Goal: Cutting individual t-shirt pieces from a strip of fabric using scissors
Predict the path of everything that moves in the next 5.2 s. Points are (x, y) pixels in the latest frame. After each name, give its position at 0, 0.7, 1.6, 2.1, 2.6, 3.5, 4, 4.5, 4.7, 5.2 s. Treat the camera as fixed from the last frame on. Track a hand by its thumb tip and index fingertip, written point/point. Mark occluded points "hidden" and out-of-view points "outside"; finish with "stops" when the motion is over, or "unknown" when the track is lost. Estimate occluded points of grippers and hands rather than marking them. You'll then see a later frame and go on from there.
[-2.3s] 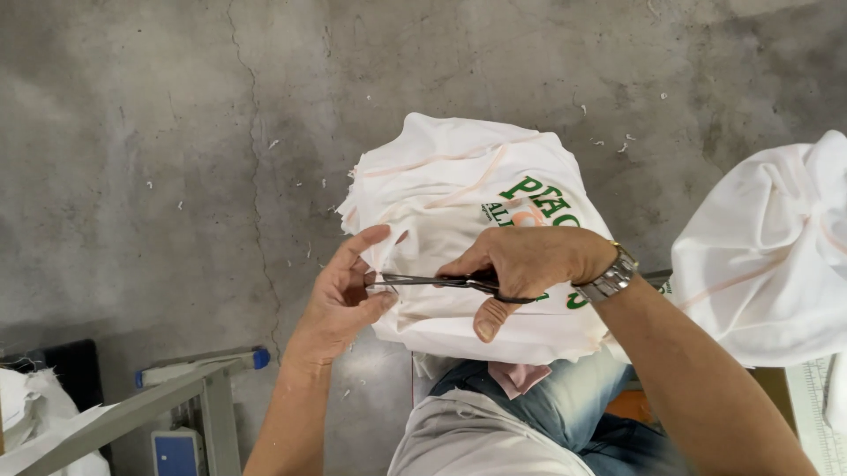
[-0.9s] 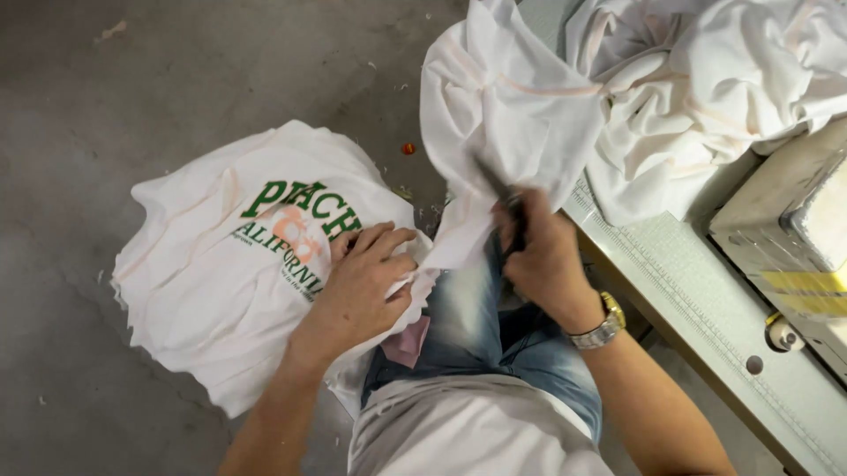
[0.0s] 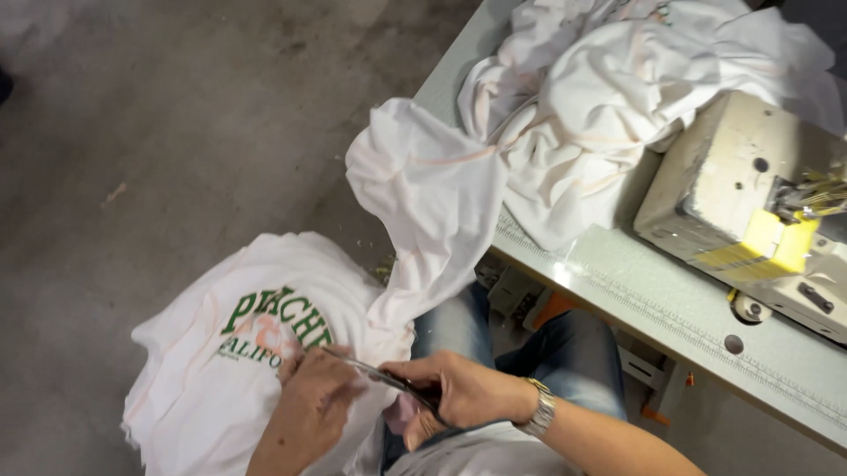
black-handled metal scissors: (390, 379) (479, 168) (454, 349) (495, 214) (384, 230) (432, 369) (513, 303) (601, 324) (642, 352) (659, 349)
white printed t-shirt piece: (426, 198) (430, 209) (456, 252) (388, 302) (210, 250) (255, 353) (266, 345) stops
white printed t-shirt piece: hidden (596, 134) (596, 134) (596, 134) (495, 169) (485, 219) (521, 194) (538, 217) (530, 247) (534, 262)
left hand: (354, 386)/(360, 396) (398, 234)/(395, 247) (347, 295)/(421, 304) (311, 300)/(329, 286) outside (384, 349)/(385, 340) (428, 298)/(429, 288) (463, 219)/(457, 209) (445, 243)/(429, 236) (454, 292)/(457, 277)
right hand: (407, 444)/(373, 393) (468, 208)/(481, 159) (494, 419)/(438, 361) (503, 256)/(443, 185) (389, 272)/(393, 258) (443, 417)/(401, 355) (487, 328)/(484, 275) (604, 326)/(596, 311) (627, 352)/(622, 341) (658, 364)/(649, 351)

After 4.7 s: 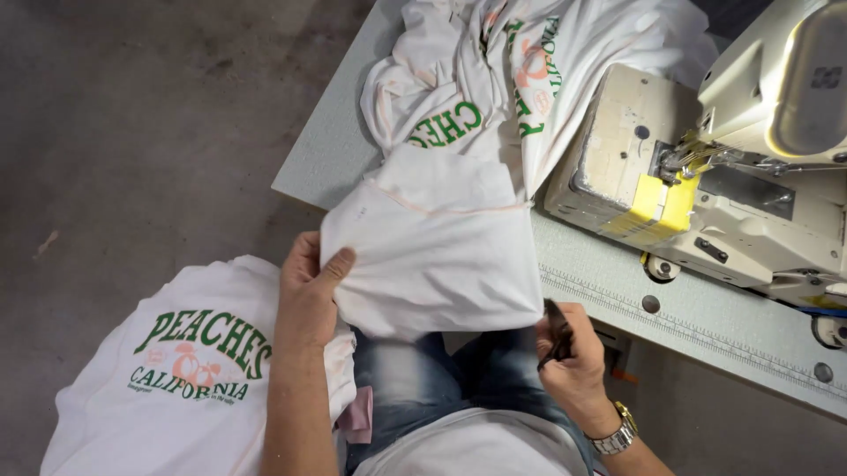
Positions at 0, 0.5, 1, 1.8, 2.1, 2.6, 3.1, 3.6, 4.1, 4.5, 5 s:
black-handled metal scissors: (559, 331) (577, 325) (563, 301) (439, 269) (396, 264) (415, 384) (372, 412) (435, 291) (269, 241) (320, 297) (332, 338)
white printed t-shirt piece: (437, 245) (446, 258) (420, 269) (414, 265) (405, 270) (380, 275) (378, 295) (295, 324) outside (82, 431) (112, 423)
white printed t-shirt piece: (549, 79) (549, 79) (549, 79) (549, 79) (549, 79) (549, 79) (549, 79) (549, 79) (359, 182) (364, 217) (378, 234)
left hand: (351, 254)/(336, 249) (369, 301)/(376, 284) (326, 341)/(335, 328) (394, 347)/(387, 320) (383, 370)/(388, 358) (359, 379)/(368, 347) (377, 345)/(385, 358) (289, 350)/(298, 336) outside outside outside
right hand: (547, 332)/(539, 323) (579, 339)/(567, 328) (561, 338)/(543, 298) (405, 305)/(420, 275) (370, 303)/(384, 271) (429, 437)/(390, 390) outside/(355, 426) (429, 328)/(385, 262) (279, 265)/(249, 243) (333, 314)/(334, 309) (344, 343)/(334, 331)

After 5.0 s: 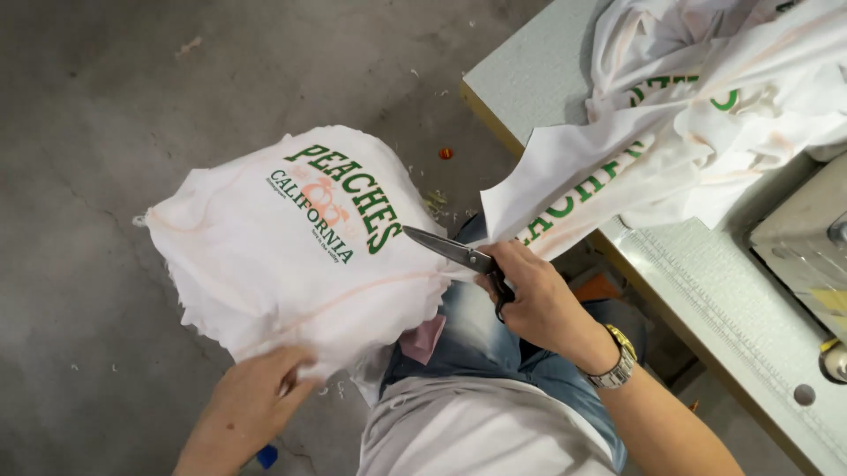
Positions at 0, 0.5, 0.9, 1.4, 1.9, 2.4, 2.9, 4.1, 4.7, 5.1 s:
black-handled metal scissors: (474, 260) (509, 292) (445, 286) (668, 238) (714, 266) (667, 265) (685, 225) (557, 344) (543, 357) (561, 393)
white printed t-shirt piece: (589, 178) (581, 176) (580, 163) (657, 146) (656, 150) (567, 210) (530, 229) (537, 219) (528, 237) (534, 233)
left hand: (316, 363)/(310, 367) (422, 263)/(417, 255) (411, 263)/(409, 262) (552, 235)/(544, 233) (577, 184)/(561, 198) (437, 195)/(447, 210) (424, 167)/(424, 168) (465, 299)/(486, 288) (438, 264)/(478, 275) (479, 257)/(474, 237)
right hand: (484, 271)/(478, 255) (495, 330)/(494, 264) (438, 333)/(428, 262) (647, 263)/(658, 209) (685, 259)/(693, 249) (614, 261)/(615, 251) (608, 235)/(616, 224) (605, 407)/(509, 319) (583, 429)/(492, 348) (630, 465)/(498, 370)

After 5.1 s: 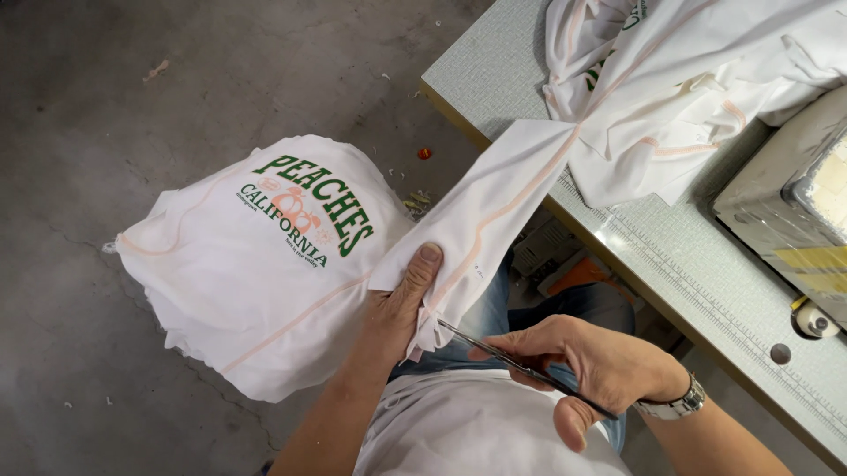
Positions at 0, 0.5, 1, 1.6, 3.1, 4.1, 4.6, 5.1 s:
black-handled metal scissors: (523, 369) (505, 378) (487, 402) (442, 409) (454, 414) (529, 131) (435, 248) (441, 308)
white printed t-shirt piece: (490, 218) (506, 239) (428, 248) (457, 277) (461, 274) (269, 181) (252, 253) (256, 255)
white printed t-shirt piece: hidden hidden hidden hidden hidden (562, 58) (564, 157) (559, 160)
left hand: (435, 245)/(436, 229) (451, 256)/(460, 244) (363, 271)/(342, 324) (431, 300)/(444, 296) (436, 309)/(427, 268) outside/(92, 428) (395, 282)/(386, 242) (386, 270)/(393, 266)
right hand: (582, 427)/(467, 355) (548, 451)/(451, 359) outside/(452, 369) outside/(423, 420) (473, 458)/(421, 422) (469, 156)/(464, 139) (435, 265)/(431, 264) (459, 345)/(408, 293)

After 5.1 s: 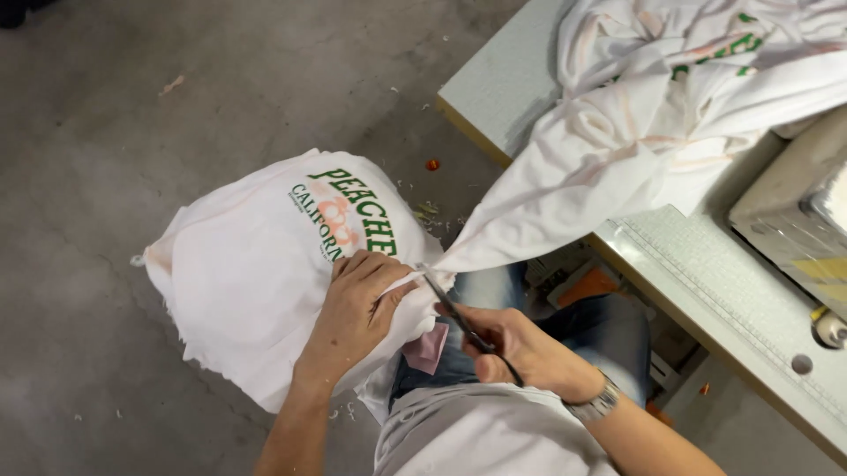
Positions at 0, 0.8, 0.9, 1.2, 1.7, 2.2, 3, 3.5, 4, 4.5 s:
black-handled metal scissors: (463, 324) (724, 139) (695, 125) (700, 142) (691, 145) (672, 373) (590, 362) (664, 232) (752, 81) (446, 280)
white printed t-shirt piece: (278, 271) (299, 270) (299, 270) (299, 270) (299, 270) (299, 270) (299, 270) (299, 270) (299, 270) hidden
white printed t-shirt piece: (576, 178) (640, 155) (609, 143) (634, 169) (661, 192) (692, 214) (678, 252) (637, 304) (361, 43) (284, 300)
white printed t-shirt piece: hidden hidden hidden hidden hidden hidden hidden (694, 151) (694, 151) (586, 152)
left hand: (405, 286)/(412, 281) (641, 183)/(631, 182) (626, 173)/(620, 150) (605, 207)/(612, 203) (599, 233)/(603, 232) (562, 277)/(582, 262) (602, 293)/(596, 318) (584, 377)/(566, 384) outside (238, 380)/(228, 356)
right hand: (485, 362)/(427, 308) (689, 159)/(724, 116) (668, 146)/(695, 118) (670, 172)/(685, 163) (654, 182)/(681, 153) (762, 463)/(599, 337) (615, 457)/(578, 386) (651, 261)/(628, 198) outside (460, 294)/(468, 296)

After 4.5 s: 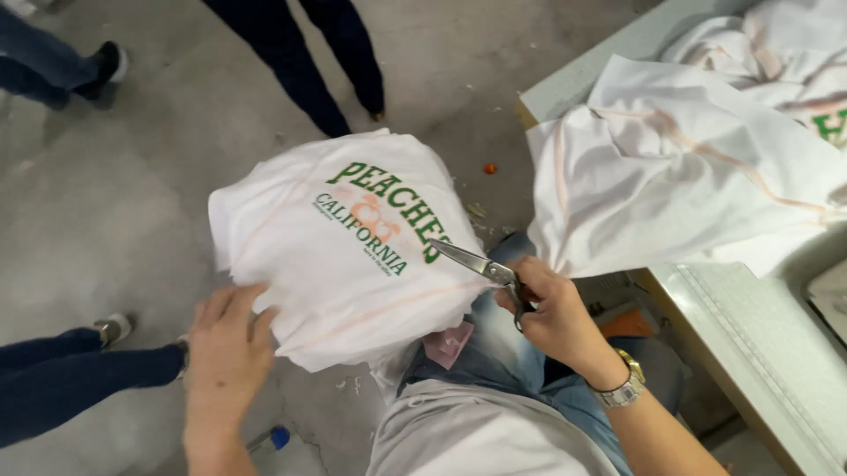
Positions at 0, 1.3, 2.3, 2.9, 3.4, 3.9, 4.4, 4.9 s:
black-handled metal scissors: (492, 272) (505, 294) (689, 218) (653, 269) (833, 124) (575, 201) (532, 271) (498, 306)
white printed t-shirt piece: (344, 251) (374, 225) (390, 220) (390, 220) (390, 220) (390, 220) hidden hidden
white printed t-shirt piece: (675, 172) (703, 171) (696, 179) (763, 206) (633, 189) (414, 163) (371, 227) (365, 227)
white printed t-shirt piece: hidden hidden hidden hidden outside (742, 138) (666, 182) (647, 188)
left hand: (281, 317)/(276, 294) (472, 279)/(472, 291) (622, 132)/(592, 131) (573, 200)/(597, 193) (490, 114)/(472, 96) unknown
right hand: (503, 289)/(511, 293) (503, 359)/(472, 287) (631, 245)/(686, 198) (653, 344)/(596, 248) (749, 228)/(813, 106) (558, 233)/(561, 213) (524, 298)/(530, 259) (475, 362)/(480, 288)

